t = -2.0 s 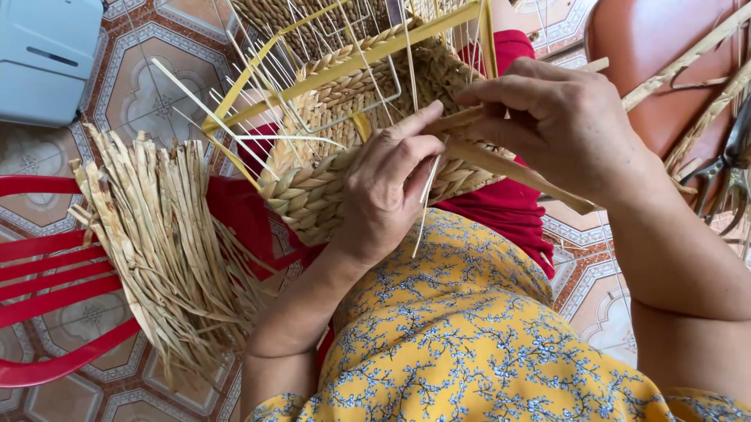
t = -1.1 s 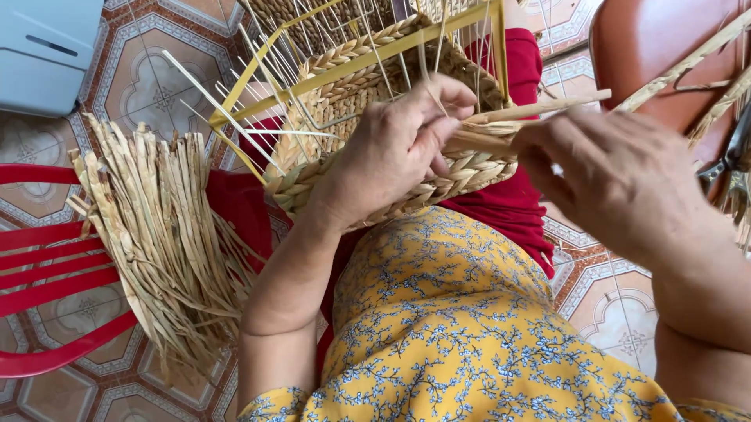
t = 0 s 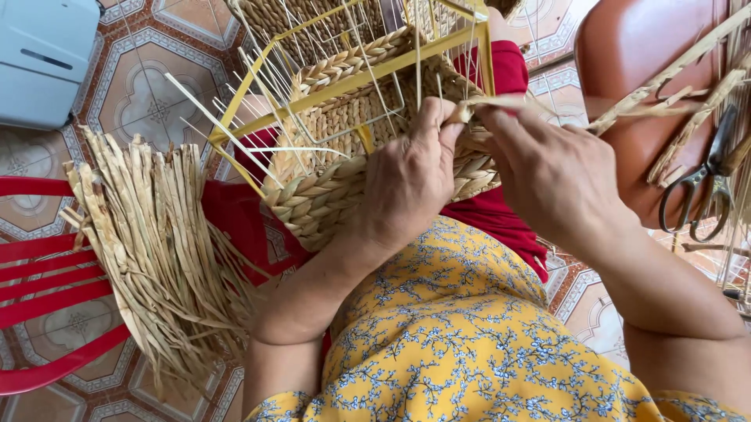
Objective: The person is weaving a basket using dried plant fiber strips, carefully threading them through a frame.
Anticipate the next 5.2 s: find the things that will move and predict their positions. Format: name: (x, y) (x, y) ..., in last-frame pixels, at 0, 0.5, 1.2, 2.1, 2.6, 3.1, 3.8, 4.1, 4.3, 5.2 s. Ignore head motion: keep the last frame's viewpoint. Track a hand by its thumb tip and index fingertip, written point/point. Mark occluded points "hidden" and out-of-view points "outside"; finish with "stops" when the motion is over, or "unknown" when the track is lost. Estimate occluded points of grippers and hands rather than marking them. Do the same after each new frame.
long dried fiber strip: (552, 109) (541, 56) (510, 107) (507, 106) (516, 102) (526, 128) (474, 40) (470, 40) (500, 66) (539, 68)
left hand: (460, 124)/(451, 119) (453, 124)/(452, 115) (471, 124)/(470, 108) (480, 118)/(481, 108) (425, 126)/(422, 109) (506, 131)/(497, 107) (487, 111)/(474, 109) (484, 99)/(474, 104) (476, 99)/(478, 94) (476, 101)/(481, 92)
right hand: (487, 146)/(485, 120) (527, 72)/(522, 74) (528, 113)/(535, 93) (518, 112)/(533, 76) (547, 116)/(569, 96) (560, 139)/(556, 115) (500, 86)/(504, 72) (502, 80)/(505, 44) (522, 72)/(517, 39) (589, 28)/(577, 34)

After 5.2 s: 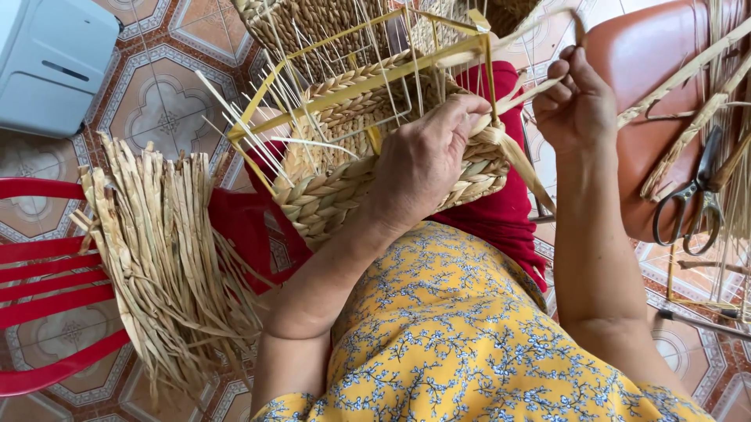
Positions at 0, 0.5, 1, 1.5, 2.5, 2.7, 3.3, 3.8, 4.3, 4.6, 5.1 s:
long dried fiber strip: (534, 90) (624, 87) (573, 167) (476, 183) (452, 175) (454, 175) (472, 181) (458, 179) (452, 166) (469, 167) (327, 144)
dried fiber strip: (522, 168) (522, 168) (522, 168) (520, 115) (493, 111) (491, 115) (457, 112) (342, 254) (387, 268) (367, 285) (367, 285)
left hand: (477, 119)/(481, 110) (504, 100)/(515, 59) (514, 112)/(512, 95) (510, 127)/(506, 111) (467, 86)/(467, 73) (473, 87)/(463, 74) (448, 156)/(446, 133) (378, 228)/(372, 247) (426, 146)/(444, 149) (470, 124)/(472, 101) (424, 176)/(384, 86)
right hand: (580, 55)/(569, 60) outside/(727, 76) (558, 138)/(546, 122) (519, 110)/(523, 103) (502, 113)/(489, 86) (499, 124)/(481, 109) (481, 141)/(490, 105) (493, 132)/(490, 103) (482, 108)/(485, 97) (498, 104)/(495, 97) (467, 103)/(471, 94)

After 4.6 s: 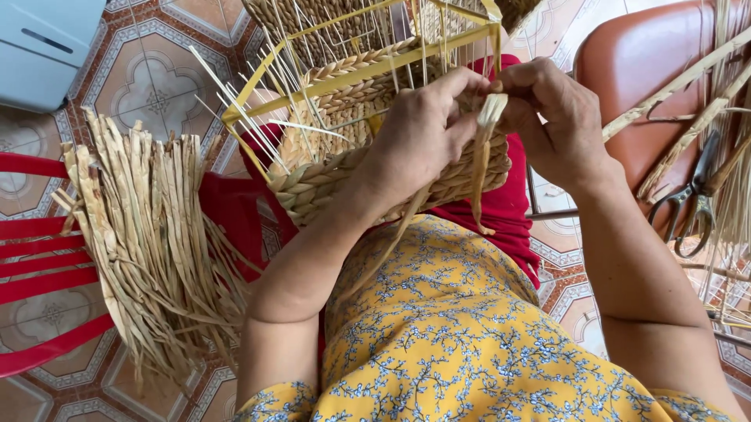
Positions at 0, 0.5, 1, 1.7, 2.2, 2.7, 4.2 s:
long dried fiber strip: (481, 158) (340, 128) (249, 157) (265, 175) (265, 175) (265, 175) hidden
dried fiber strip: (393, 240) (393, 240) (393, 240) (388, 139) (384, 50) (245, 92) (337, 188)
left hand: (481, 116)/(483, 93) (441, 163)/(407, 67) (453, 129)/(432, 112) (417, 161)/(431, 126) (427, 127)/(446, 104) (439, 133)/(435, 104) (268, 244)/(255, 220)
right hand: (509, 98)/(507, 89) (479, 95)/(484, 85) (478, 114)/(477, 98) (510, 87)/(518, 75) (463, 111)/(469, 99) (455, 108)/(460, 106) (465, 107)/(475, 102)

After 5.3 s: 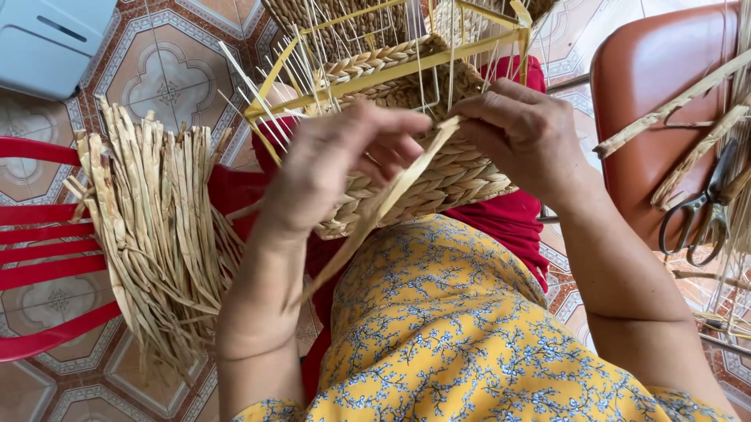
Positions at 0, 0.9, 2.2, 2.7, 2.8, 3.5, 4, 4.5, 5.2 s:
long dried fiber strip: (393, 193) (465, 188) (357, 214) stops
short dried fiber strip: hidden hidden hidden (167, 208) (169, 207) (270, 192) (389, 194) (445, 121) (444, 108)
left hand: (404, 141)/(424, 135) (440, 162)/(425, 107) (182, 220)/(176, 217) (197, 217)/(187, 220) (198, 216)/(188, 220) (206, 219)/(194, 202) (386, 211)/(385, 180) (435, 132)/(431, 118) (433, 156)/(433, 124)
right hand: (462, 127)/(463, 111) (452, 116)/(461, 110) unknown

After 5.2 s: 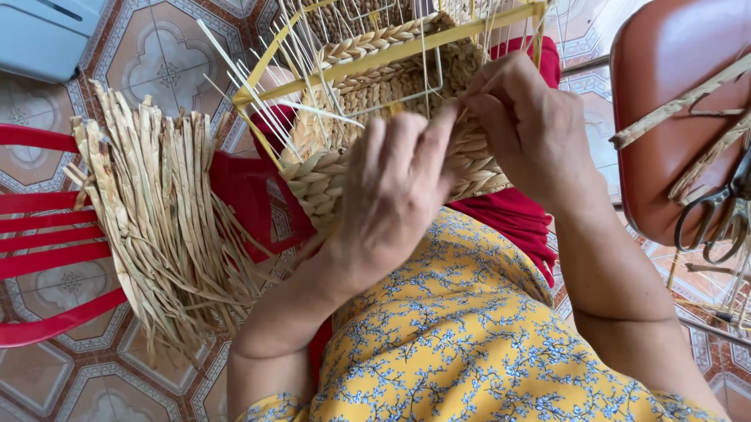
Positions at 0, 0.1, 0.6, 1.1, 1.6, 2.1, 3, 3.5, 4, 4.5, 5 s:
long dried fiber strip: (365, 209) (365, 209) (365, 208) (377, 201) (389, 194) (375, 168) (345, 116) (402, 138) (386, 206) (524, 179) (537, 235)
dried fiber strip: (343, 225) (343, 225) (343, 225) (343, 225) (343, 225) (339, 168) (331, 59) (485, 31) (444, 39) (473, 101) (479, 139)
short dried fiber strip: (460, 105) (457, 106) (372, 163) (450, 51) (337, 159) (315, 167) (358, 212) (390, 245) stops
left hand: (445, 152)/(446, 119) (444, 179)/(447, 117) (381, 142)/(395, 129) (438, 138)/(444, 115) (357, 165)/(356, 144) (380, 170)/(370, 159) (421, 188)/(408, 182) (400, 121)/(400, 103) (397, 123)/(401, 115) (393, 124)/(394, 122) (367, 153)/(369, 154)
right hand: (477, 95)/(486, 94) (473, 89)/(483, 89) (438, 148)/(437, 120) (463, 110)/(468, 91) (447, 105)/(455, 107) (428, 163)/(416, 120) (434, 119)/(433, 113) (426, 141)/(417, 119) (436, 107)/(441, 93) (432, 101)/(450, 98) (424, 118)/(438, 107)

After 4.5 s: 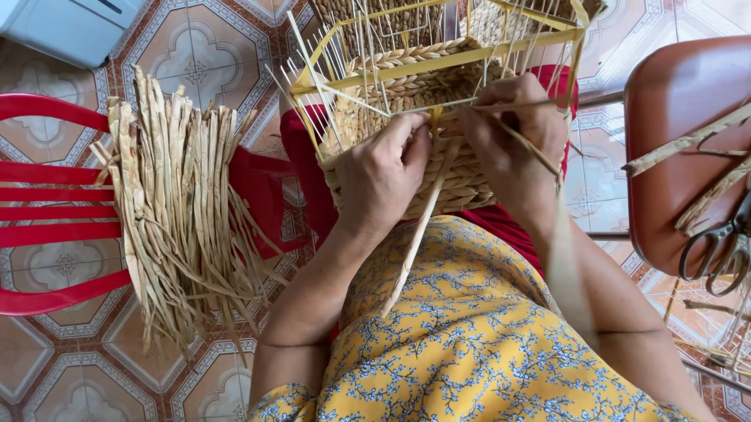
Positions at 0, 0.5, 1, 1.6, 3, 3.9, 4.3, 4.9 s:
long dried fiber strip: (552, 188) (563, 238) (416, 139) (404, 146) (279, 226) (279, 226) (279, 226) (313, 195)
dried fiber strip: (516, 108) (517, 146) (503, 128) hidden hidden hidden hidden hidden
short dried fiber strip: (420, 231) (420, 231) (420, 231) (420, 231) (420, 231) (478, 86) (319, 157) (292, 173)
left hand: (423, 128)/(424, 126) (397, 152)/(400, 154) (408, 152)/(386, 159) (376, 166)/(355, 159) (468, 259)/(424, 147) (433, 145)/(433, 135) (396, 165)/(385, 141) (397, 190)/(380, 160)
right hand: (465, 109)/(484, 108) (454, 125)/(471, 115) (467, 113)/(487, 116) (499, 116)/(532, 85) (537, 123)/(526, 115) (461, 135)/(462, 128) (431, 141)/(418, 126) (449, 129)/(450, 108)

